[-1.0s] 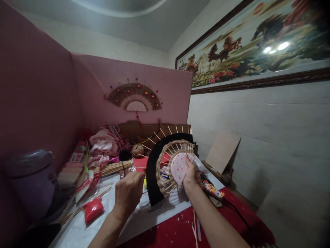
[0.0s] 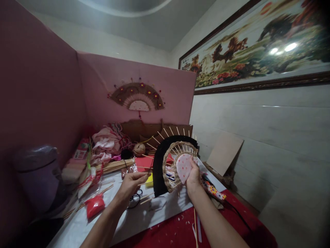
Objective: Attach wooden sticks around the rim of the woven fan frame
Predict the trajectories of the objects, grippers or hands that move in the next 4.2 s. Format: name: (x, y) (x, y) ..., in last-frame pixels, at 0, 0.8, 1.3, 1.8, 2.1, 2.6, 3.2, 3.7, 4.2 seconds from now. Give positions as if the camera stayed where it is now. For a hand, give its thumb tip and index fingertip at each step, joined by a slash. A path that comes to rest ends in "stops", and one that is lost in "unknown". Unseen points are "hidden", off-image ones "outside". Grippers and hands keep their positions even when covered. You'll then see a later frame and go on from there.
woven fan frame with sticks and black band: (174, 161) (177, 157) (178, 153) (180, 152) (181, 152) (181, 152) (180, 152) (178, 151) (177, 147)
black yarn strand: (148, 174) (148, 175) (145, 175) (142, 173) (142, 171) (142, 170) (144, 175) (150, 177) (145, 175)
left hand: (149, 175)/(151, 175) (147, 176)/(147, 181) (145, 177)/(146, 172) (142, 176)/(142, 178) (141, 173)/(140, 178) (136, 174)/(139, 176) (146, 174)/(147, 176) (151, 174)/(151, 180) (146, 172)/(146, 179)
right hand: (190, 157)/(187, 156) (196, 158)/(191, 158) (197, 157)/(190, 157) (198, 156)/(193, 156) (198, 156)/(193, 156) (198, 156)/(193, 156) (197, 156)/(192, 156) (195, 156)/(190, 155) (180, 156)/(182, 156)

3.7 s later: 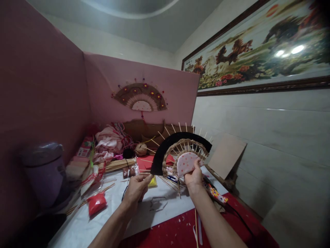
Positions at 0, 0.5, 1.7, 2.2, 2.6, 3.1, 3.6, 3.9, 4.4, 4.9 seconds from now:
black yarn strand: (151, 176) (146, 174) (139, 171) (140, 171) (140, 169) (140, 170) (148, 176) (150, 178) (150, 177) (145, 177)
left hand: (152, 174)/(153, 180) (148, 171)/(148, 178) (139, 171)/(139, 174) (140, 170)/(139, 173) (140, 168)/(138, 173) (140, 168)/(139, 171) (152, 176)/(149, 180) (155, 179)/(152, 183) (155, 179)/(153, 182) (149, 177)/(146, 179)
right hand: (197, 157)/(192, 157) (182, 157)/(183, 157) unknown

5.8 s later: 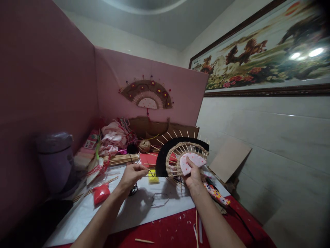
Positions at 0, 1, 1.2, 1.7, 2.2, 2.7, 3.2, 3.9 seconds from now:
woven fan frame with sticks and black band: (180, 154) (179, 155) (178, 155) (181, 154) (182, 152) (182, 151) (177, 155) (172, 158)
black yarn strand: (148, 170) (151, 171) (153, 173) (154, 174) (154, 170) (153, 171) (148, 170) (144, 168)
left hand: (150, 170)/(148, 172) (153, 172)/(153, 174) (156, 174)/(155, 177) (157, 174)/(156, 179) (156, 168)/(152, 181) (157, 170)/(157, 174) (152, 168)/(152, 171) (145, 163)/(142, 170)
right hand: (187, 157)/(187, 156) (185, 158)/(185, 157) (185, 158)/(185, 157) (187, 157)/(187, 156) (189, 156)/(188, 156) (189, 157)/(189, 156) (186, 157)/(185, 156) (180, 159)/(179, 158)

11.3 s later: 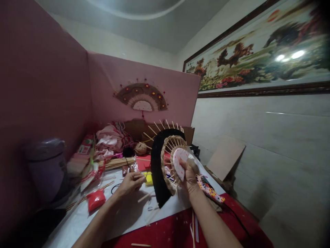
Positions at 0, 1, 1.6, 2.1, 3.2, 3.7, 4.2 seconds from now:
black yarn strand: (145, 176) (164, 193) (147, 183) (149, 182) (149, 184) (156, 183) hidden
left hand: (148, 177)/(144, 184) (164, 196)/(163, 200) (147, 169)/(150, 174) (149, 170)/(151, 173) (147, 171)/(148, 174) (153, 174)/(153, 178) (138, 166)/(136, 169)

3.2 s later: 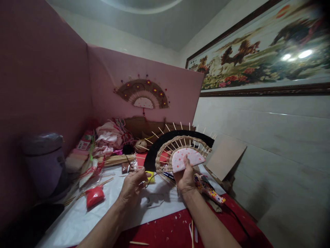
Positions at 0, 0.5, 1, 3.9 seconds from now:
woven fan frame with sticks and black band: (177, 148) (176, 147) (174, 148) (138, 180)
black yarn strand: (148, 182) (156, 181) hidden hidden
left hand: (147, 169)/(147, 172) (152, 172)/(152, 176) (137, 163)/(136, 166) (126, 171)/(135, 171)

